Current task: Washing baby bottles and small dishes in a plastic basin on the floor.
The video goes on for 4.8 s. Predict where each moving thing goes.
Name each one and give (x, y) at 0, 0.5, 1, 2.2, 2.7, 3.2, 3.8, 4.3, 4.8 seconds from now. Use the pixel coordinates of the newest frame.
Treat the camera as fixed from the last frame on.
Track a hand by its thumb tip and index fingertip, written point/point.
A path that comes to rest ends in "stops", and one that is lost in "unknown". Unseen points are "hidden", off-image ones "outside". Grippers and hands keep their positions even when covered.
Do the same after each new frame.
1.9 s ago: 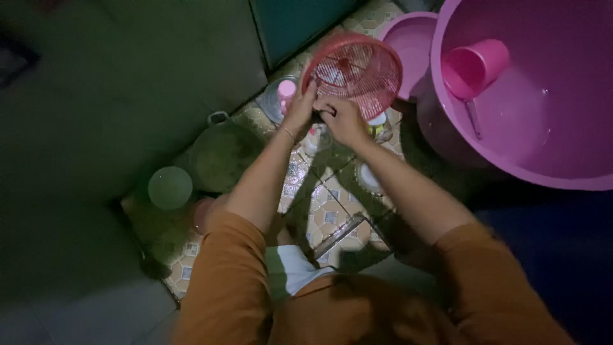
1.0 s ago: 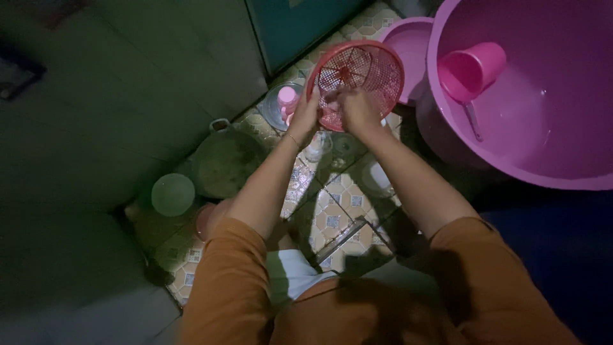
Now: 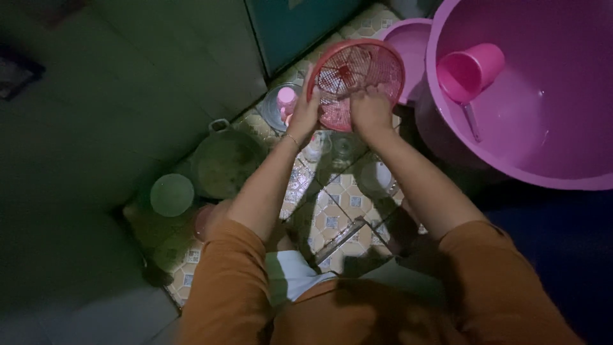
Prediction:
red plastic colander basket: (356, 81) (347, 82) (338, 90) (341, 79) (338, 83) (339, 83) (348, 86) (357, 93) (359, 89)
left hand: (319, 86)/(312, 64) (309, 83)/(304, 68) (307, 103)/(308, 81) (300, 79)/(306, 72) (304, 83)/(294, 61) (307, 89)/(298, 61) (315, 87)/(311, 68) (324, 94)/(323, 78) (320, 90)/(324, 80)
right hand: (356, 100)/(357, 99) (333, 134)/(334, 124) (363, 130)/(344, 124) (321, 126)/(312, 114) (329, 136)/(320, 123) (319, 124)/(312, 118) (322, 115)/(319, 116) (331, 112)/(332, 110) (343, 123)/(345, 121)

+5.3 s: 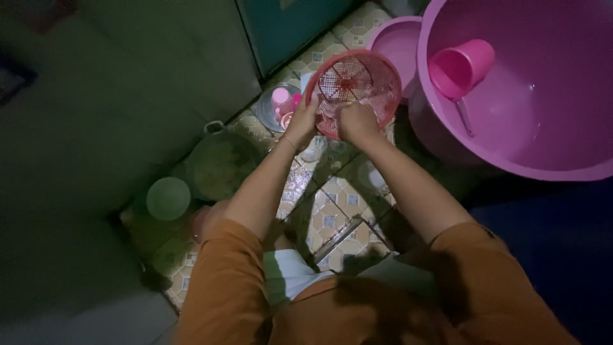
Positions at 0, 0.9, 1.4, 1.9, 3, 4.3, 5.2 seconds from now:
left hand: (315, 92)/(319, 82) (322, 93)/(324, 79) (317, 86)/(320, 76) (308, 89)/(316, 87) (315, 100)/(306, 76) (319, 97)/(315, 80) (319, 99)/(312, 76)
right hand: (339, 121)/(333, 117) (335, 91)/(329, 94) (328, 104)/(322, 104) (320, 119)/(316, 111) (344, 132)/(351, 130) (332, 93)/(329, 97) (326, 122)/(322, 119)

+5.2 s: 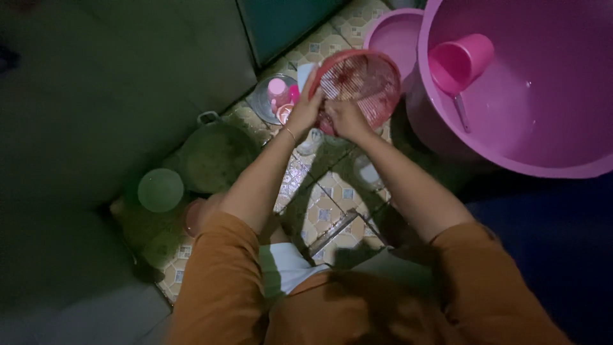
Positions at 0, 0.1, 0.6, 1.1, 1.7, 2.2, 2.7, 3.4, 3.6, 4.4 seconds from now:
red plastic colander basket: (355, 90) (360, 95) (358, 91) (348, 79) (351, 86) (354, 90) (351, 82) (350, 87) (354, 99) (351, 85)
left hand: (322, 88)/(315, 64) (327, 92)/(323, 69) (324, 86)/(320, 63) (309, 78)/(307, 63) (316, 100)/(323, 86) (319, 90)/(308, 67) (315, 78)/(310, 61) (316, 87)/(311, 64) (322, 95)/(319, 75) (321, 84)/(315, 68)
right hand: (329, 112)/(324, 109) (330, 96)/(327, 103) (325, 105)/(325, 107) (336, 132)/(331, 117) (353, 148)/(344, 120) (344, 132)/(338, 121) (321, 115)/(321, 106) (335, 107)/(326, 98) (328, 92)/(328, 90) (324, 102)/(320, 92)

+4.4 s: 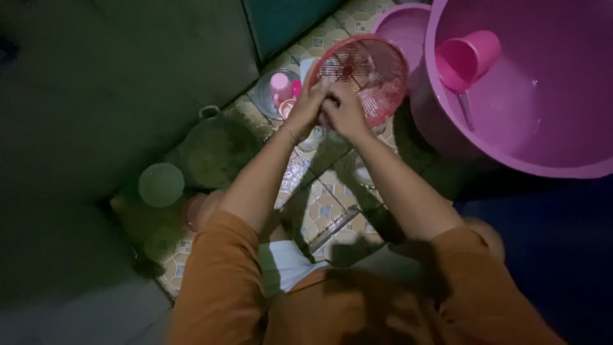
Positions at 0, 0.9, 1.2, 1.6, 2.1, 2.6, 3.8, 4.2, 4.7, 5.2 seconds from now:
red plastic colander basket: (357, 81) (364, 93) (362, 88) (363, 97) (357, 99) (358, 99) (354, 111) (348, 111) (340, 125) (335, 138)
left hand: (326, 81)/(320, 63) (330, 92)/(326, 72) (326, 101)/(321, 73) (334, 111)/(334, 88) (328, 114)/(326, 84) (323, 114)/(317, 90) (324, 115)/(316, 91) (313, 109)/(315, 87) (315, 112)/(316, 100) (321, 111)/(327, 104)
right hand: (329, 98)/(325, 88) (356, 114)/(354, 112) (358, 89)/(358, 91) (354, 83)/(355, 74) (352, 95)/(352, 96) (348, 115)/(358, 106) (337, 139)/(338, 131) (363, 104)/(359, 101) (355, 85)/(353, 80) (332, 107)/(334, 103)

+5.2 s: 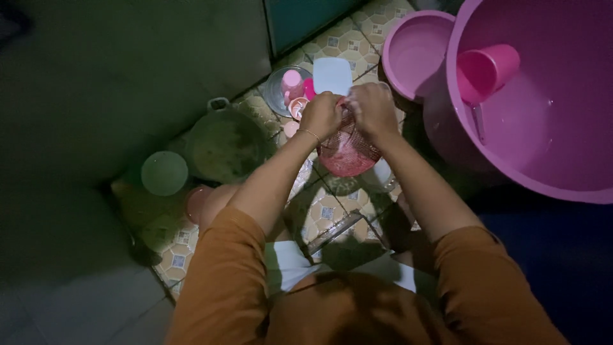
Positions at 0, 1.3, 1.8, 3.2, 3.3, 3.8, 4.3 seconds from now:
red plastic colander basket: (350, 135) (351, 137) (356, 146) (358, 133) (357, 143) (354, 121) (348, 138)
left hand: (339, 106)/(345, 99) (347, 108)/(355, 101) (349, 113)/(352, 108) (336, 108)/(333, 106) (338, 122)/(334, 117) (334, 98)/(332, 96) (339, 113)/(348, 102)
right hand: (351, 102)/(353, 99) (368, 107)/(364, 100) (367, 111)/(366, 105) (383, 105)/(385, 95) (380, 112)/(376, 108) (386, 100)/(386, 90) (368, 111)/(361, 102)

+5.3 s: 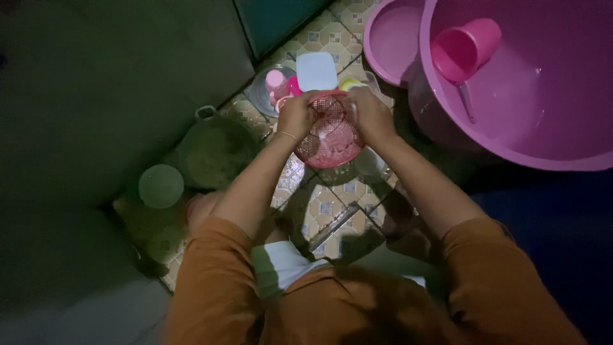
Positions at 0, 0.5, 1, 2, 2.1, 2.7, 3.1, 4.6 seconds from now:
red plastic colander basket: (329, 129) (325, 113) (338, 100) (314, 94) (316, 95) (319, 98) (315, 94) (341, 113)
left hand: (310, 109)/(319, 91) (298, 89)/(305, 74) (313, 83)/(304, 89) (308, 83)/(312, 78) (303, 79)/(312, 75) (310, 83)/(318, 79) (320, 105)/(322, 89) (338, 116)/(341, 93)
right hand: (356, 103)/(351, 93) (355, 101)/(355, 89) (373, 91)/(374, 81) (325, 116)/(319, 98) (314, 126)/(309, 101) (327, 108)/(319, 93) (332, 105)/(323, 91) (362, 84)/(343, 90)

